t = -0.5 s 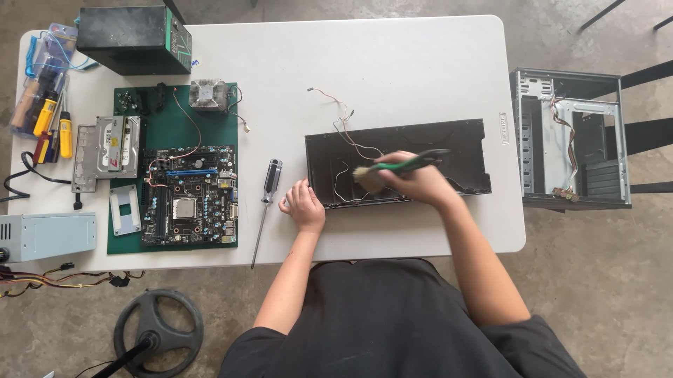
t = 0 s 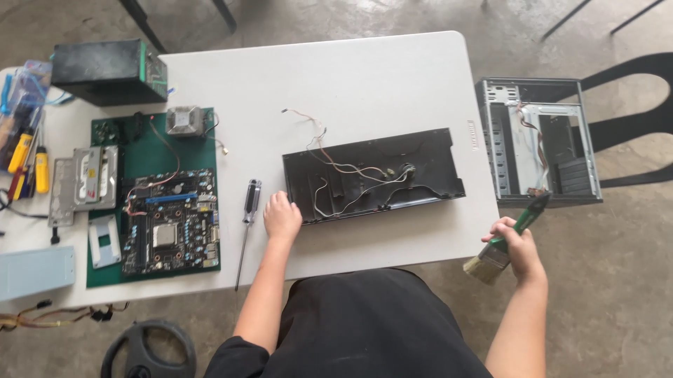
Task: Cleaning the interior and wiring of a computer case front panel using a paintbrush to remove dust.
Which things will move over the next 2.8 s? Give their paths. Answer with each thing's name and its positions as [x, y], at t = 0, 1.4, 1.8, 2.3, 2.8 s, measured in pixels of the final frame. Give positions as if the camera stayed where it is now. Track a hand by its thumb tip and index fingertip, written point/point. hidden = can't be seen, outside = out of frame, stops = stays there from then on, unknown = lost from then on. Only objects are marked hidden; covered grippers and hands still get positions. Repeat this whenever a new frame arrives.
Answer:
black computer case front panel with wires: [373, 175] [537, 159] [593, 149] [524, 133] [448, 150]
green-handled paintbrush: [506, 238] [558, 229] [652, 191] [606, 179] [515, 182]
left hand: [293, 204]/[287, 196] [456, 233]/[460, 219] [410, 212]/[406, 215] [551, 166]/[515, 150] [494, 171]/[504, 150]
right hand: [495, 224]/[486, 229] [549, 225]/[548, 228] [653, 195]/[637, 188] [597, 179]/[588, 170] [512, 184]/[505, 171]

